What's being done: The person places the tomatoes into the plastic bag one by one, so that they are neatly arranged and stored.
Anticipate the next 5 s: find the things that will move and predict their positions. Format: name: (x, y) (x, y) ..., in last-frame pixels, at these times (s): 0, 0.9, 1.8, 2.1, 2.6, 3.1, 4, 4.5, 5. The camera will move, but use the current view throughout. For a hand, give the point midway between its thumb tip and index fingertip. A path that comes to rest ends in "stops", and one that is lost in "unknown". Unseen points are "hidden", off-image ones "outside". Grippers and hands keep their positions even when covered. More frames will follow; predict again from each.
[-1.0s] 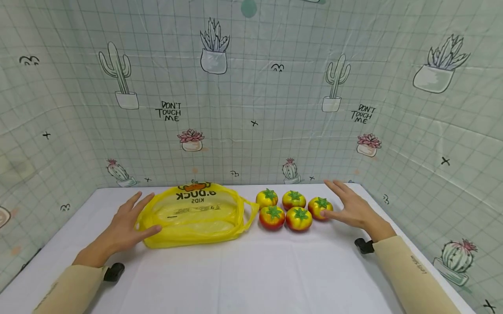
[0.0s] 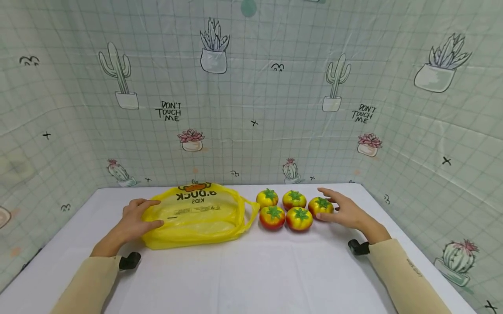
red and yellow tomato: (321, 208) (321, 208) (321, 208) (322, 207) (323, 199) (316, 195) (297, 200) (269, 204) (234, 202)
right hand: (317, 201) (319, 204) (320, 205) (321, 203) (322, 196) (314, 194) (296, 199) (268, 202) (235, 201)

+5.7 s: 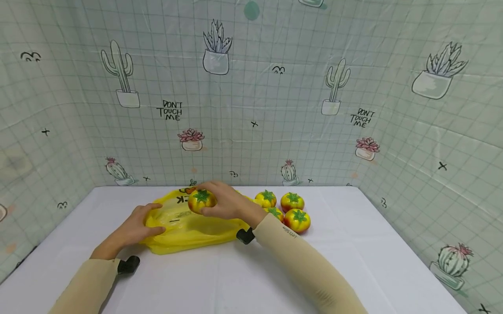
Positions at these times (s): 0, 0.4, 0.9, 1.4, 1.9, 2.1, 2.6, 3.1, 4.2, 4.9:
red and yellow tomato: (201, 201) (190, 199) (181, 203) (178, 208) stops
right hand: (201, 199) (191, 197) (181, 202) (179, 205) (179, 207) (179, 205) (178, 205) (183, 205) (235, 216) (269, 209)

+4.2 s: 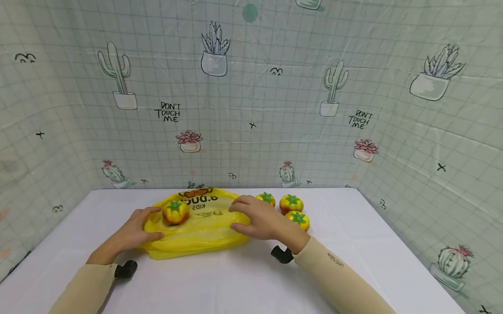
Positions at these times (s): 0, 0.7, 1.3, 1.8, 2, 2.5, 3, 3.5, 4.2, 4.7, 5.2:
right hand: (234, 219) (268, 211) (285, 208) (291, 213) (292, 214) (292, 219) (292, 220) (292, 220) (292, 219) (295, 218) (291, 218)

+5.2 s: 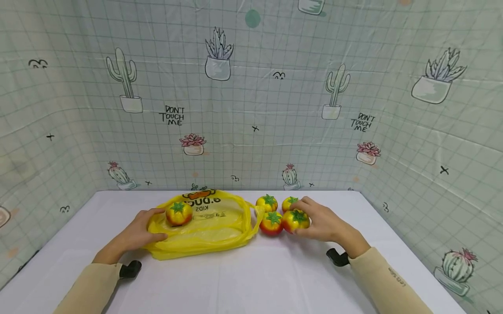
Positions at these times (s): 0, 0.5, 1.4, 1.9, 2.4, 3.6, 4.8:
red and yellow tomato: (296, 222) (292, 223) (274, 219) (255, 214) (238, 211) (207, 205) (204, 209)
right hand: (293, 220) (287, 221) (272, 217) (252, 211) (235, 209) (204, 203) (202, 207)

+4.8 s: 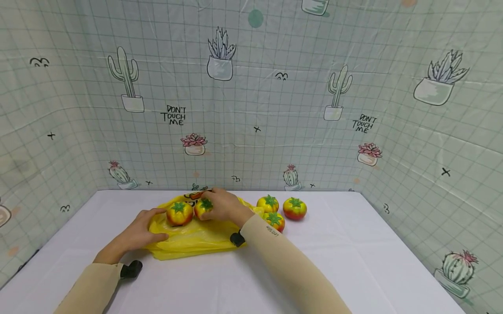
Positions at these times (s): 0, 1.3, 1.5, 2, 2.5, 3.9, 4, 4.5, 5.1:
right hand: (204, 207) (202, 205) (203, 205) (215, 209) (224, 217) (258, 210) (261, 207) (276, 199) (284, 199)

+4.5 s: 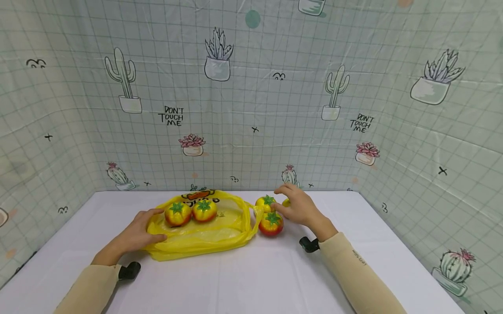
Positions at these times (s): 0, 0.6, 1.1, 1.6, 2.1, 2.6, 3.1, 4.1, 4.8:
red and yellow tomato: (292, 208) (292, 208) (292, 208) (293, 208) (292, 207) (292, 207) (293, 205) (284, 197) (274, 200)
right hand: (274, 199) (282, 199) (286, 201) (288, 205) (289, 205) (289, 205) (289, 201) (280, 195) (271, 199)

